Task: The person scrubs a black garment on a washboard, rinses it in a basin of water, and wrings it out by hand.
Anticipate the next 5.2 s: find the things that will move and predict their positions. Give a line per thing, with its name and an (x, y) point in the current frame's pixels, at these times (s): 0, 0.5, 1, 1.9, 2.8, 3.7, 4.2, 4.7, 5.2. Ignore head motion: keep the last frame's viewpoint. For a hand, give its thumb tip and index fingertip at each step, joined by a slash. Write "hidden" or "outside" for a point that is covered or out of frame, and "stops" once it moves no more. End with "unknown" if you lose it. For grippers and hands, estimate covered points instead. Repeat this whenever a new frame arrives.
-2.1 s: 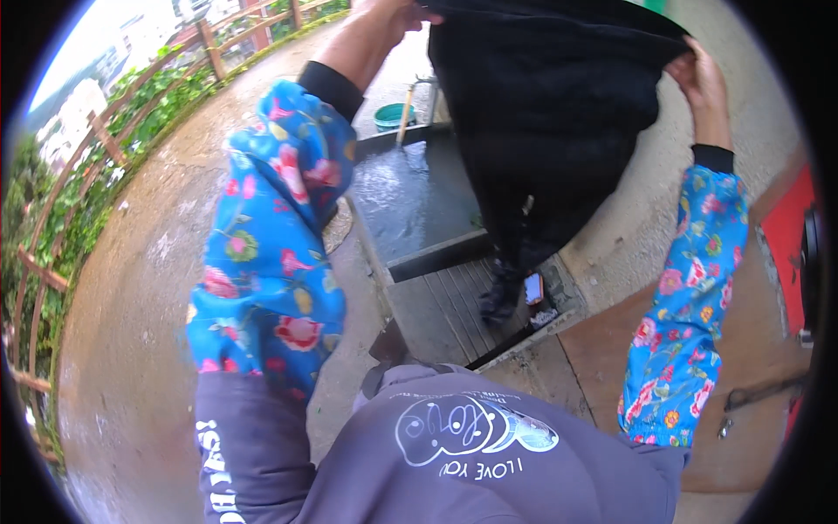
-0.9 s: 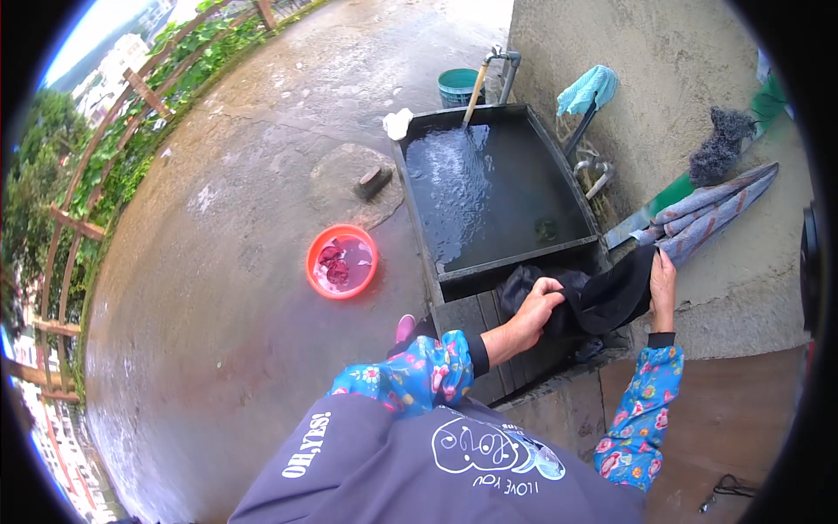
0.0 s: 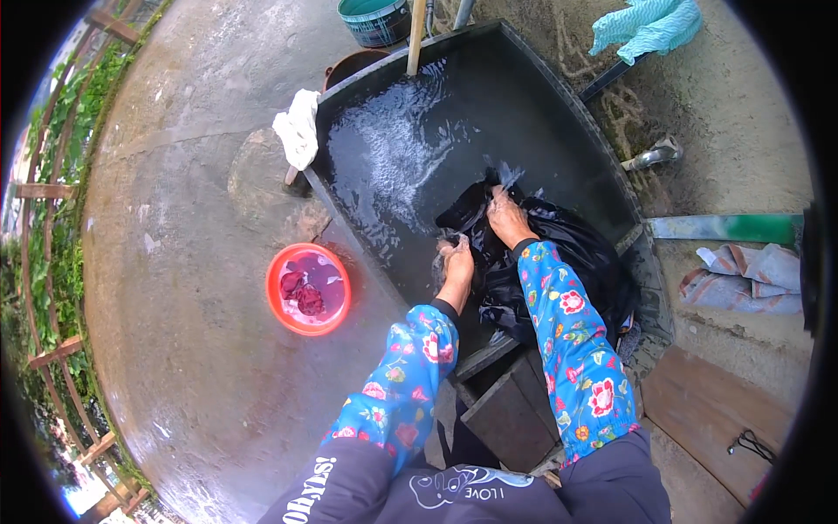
black garment: (537, 255) (517, 246) (721, 347) (528, 269) (530, 294) (744, 400) (702, 402) (555, 361) (542, 397)
left hand: (463, 232)/(442, 235) (454, 232)/(458, 224) (711, 369)/(713, 345) (450, 235)/(437, 229) (490, 247)/(494, 235) (699, 323)/(708, 302) (737, 406)/(745, 404) (567, 332)/(578, 314) (542, 382)/(547, 372)
right hand: (488, 203)/(495, 190) (551, 197)/(549, 192) (798, 246)/(791, 236) (483, 194)/(492, 192) (545, 254)/(536, 218) unknown

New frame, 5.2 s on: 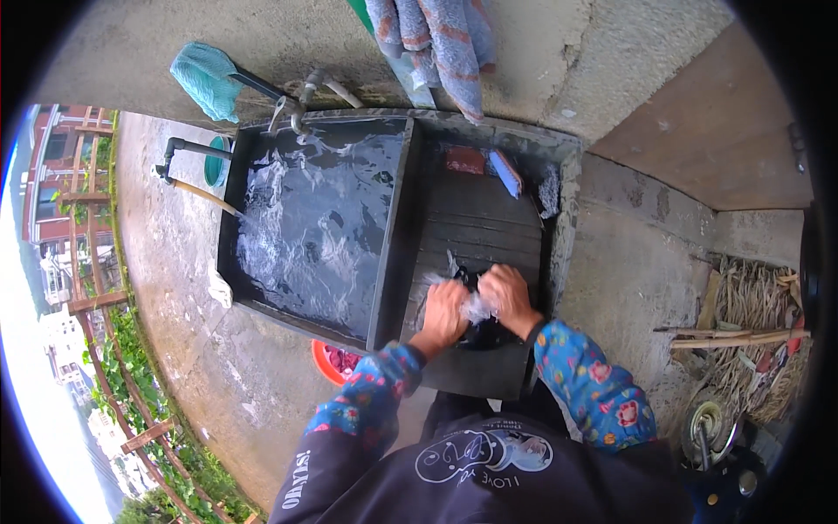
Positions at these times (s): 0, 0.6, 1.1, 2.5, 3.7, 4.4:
black garment: (477, 314) (485, 293) (487, 289) (476, 301) (488, 271) (488, 311)
left hand: (466, 302)/(464, 292) (478, 267)/(473, 259) (475, 272)/(472, 263) (493, 288)/(483, 284) (478, 249)/(470, 247) (478, 291)/(473, 287)
right hand: (475, 289)/(479, 288) (480, 256)/(484, 253) (478, 260)/(479, 255) (490, 274)/(494, 271) (481, 241)/(485, 240) (485, 285)/(483, 279)

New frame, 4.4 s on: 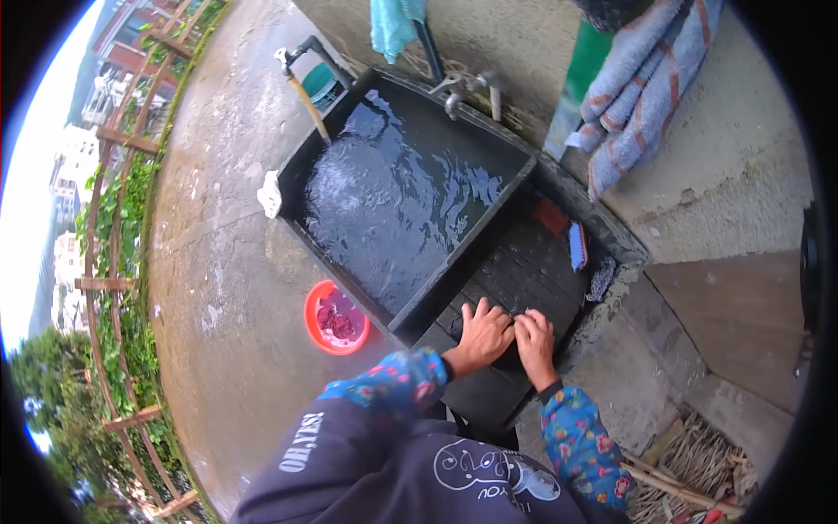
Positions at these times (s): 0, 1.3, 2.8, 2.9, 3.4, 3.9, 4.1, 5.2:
black garment: (508, 351) (509, 324) (499, 346) (503, 328) (506, 330) (508, 347) (503, 351) (519, 357)
left hand: (511, 330)/(508, 323) (517, 305)/(517, 298) (498, 326)/(497, 319) (514, 292)/(512, 289) (514, 303)/(516, 297) (505, 327)/(509, 318) (505, 324)/(500, 320) (519, 334)/(512, 331)
right hand: (518, 328)/(518, 321) (523, 297)/(524, 294) (509, 325)/(509, 323) (523, 292)/(522, 294) (521, 301)/(523, 303) (517, 317)/(519, 317) (514, 323)/(520, 316) (525, 333)/(526, 328)

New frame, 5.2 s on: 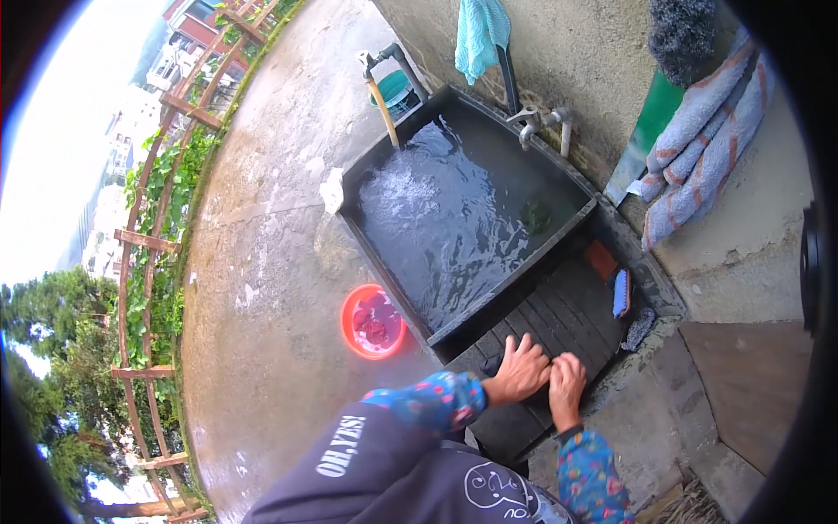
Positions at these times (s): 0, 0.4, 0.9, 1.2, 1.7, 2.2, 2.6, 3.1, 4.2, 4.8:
black garment: (543, 390) (550, 369) (546, 365) (521, 397) (519, 398) (520, 391) (533, 383) (535, 376) (530, 357) (520, 410)
left hand: (547, 368)/(541, 364) (561, 338)/(558, 333) (558, 336)/(555, 332) (524, 394)/(529, 381) (518, 395)/(525, 375) (519, 395)/(522, 378) (541, 361)/(541, 350) (543, 355)/(544, 340) (533, 343)/(529, 322) (515, 401)/(524, 393)
right hand: (553, 368)/(554, 363) (570, 336)/(570, 332) (565, 336)/(565, 331) (527, 394)/(534, 386) (523, 393)/(531, 384) (526, 393)/(531, 385) (546, 360)/(551, 353) (549, 354)/(554, 345) (540, 354)/(540, 344) (533, 402)/(533, 402)

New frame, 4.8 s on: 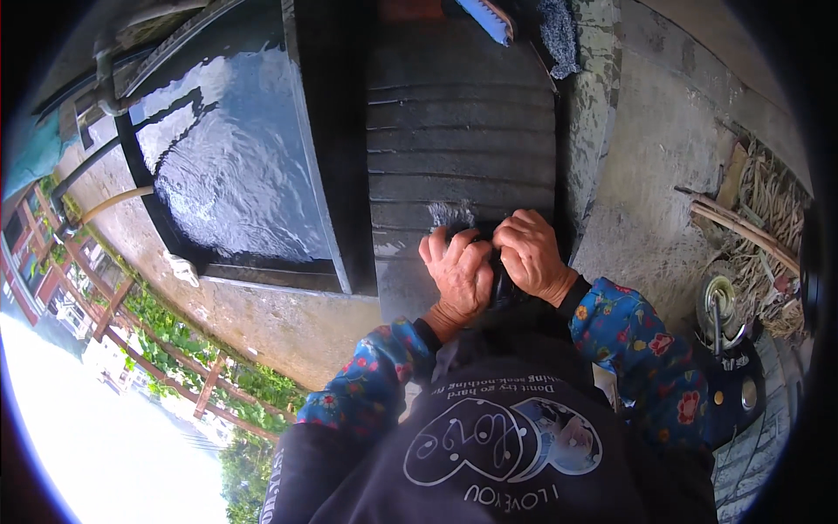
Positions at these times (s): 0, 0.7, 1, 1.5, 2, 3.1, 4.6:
black garment: (498, 269) (497, 238) (499, 206) (457, 268) (234, 206) (267, 170) (272, 159)
left hand: (484, 261)/(486, 243) (479, 212)/(478, 207) (473, 194)/(455, 164) (392, 240)/(388, 229) (220, 265)/(212, 263) (308, 177)/(297, 165) (302, 185)/(299, 180)
right hand: (505, 246)/(504, 247) (496, 201)/(497, 204) (509, 163)/(522, 165) (459, 237)/(471, 239) (263, 125)/(270, 110) (312, 183)/(318, 161) (184, 125)/(208, 109)

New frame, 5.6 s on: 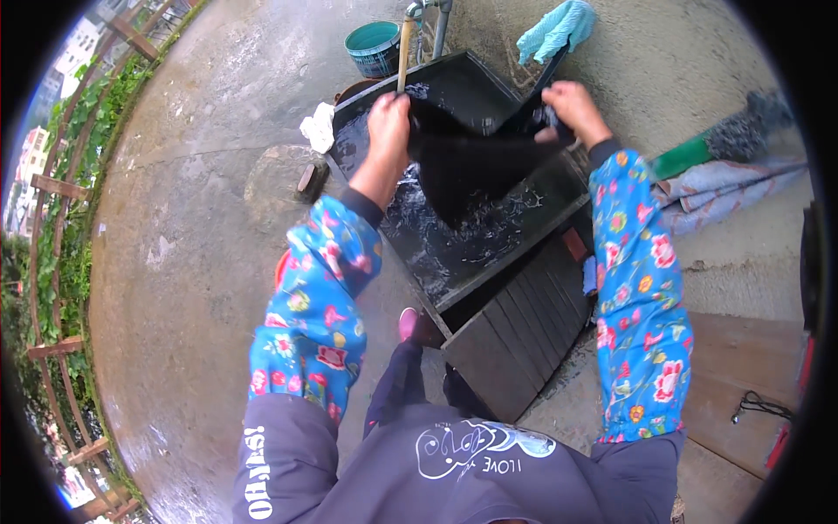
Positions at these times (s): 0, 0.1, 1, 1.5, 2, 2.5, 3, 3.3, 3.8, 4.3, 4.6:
black garment: (474, 164) (492, 115) (449, 182) (447, 167) (462, 213) (643, 295) (669, 286) (615, 300) (516, 325) (524, 333) (515, 324)
left hand: (405, 98)/(408, 96) (411, 13)/(412, 15) (399, 181)/(375, 156) (411, 227)/(419, 197) (463, 176)/(464, 172) (491, 290)/(474, 199) (644, 225)/(643, 210) (707, 332)/(719, 321) (483, 315)/(499, 297) (526, 322)/(517, 318) (524, 292)/(515, 283)
right hand: (541, 94)/(548, 101) (576, 36)/(584, 48) (501, 159)/(506, 148) (464, 218)/(476, 210) (485, 202)/(485, 186) (732, 231)/(719, 207) (739, 330)/(736, 311) (608, 336)/(618, 308) (533, 351)/(536, 319) (538, 318)/(537, 314) (519, 287)/(518, 285)

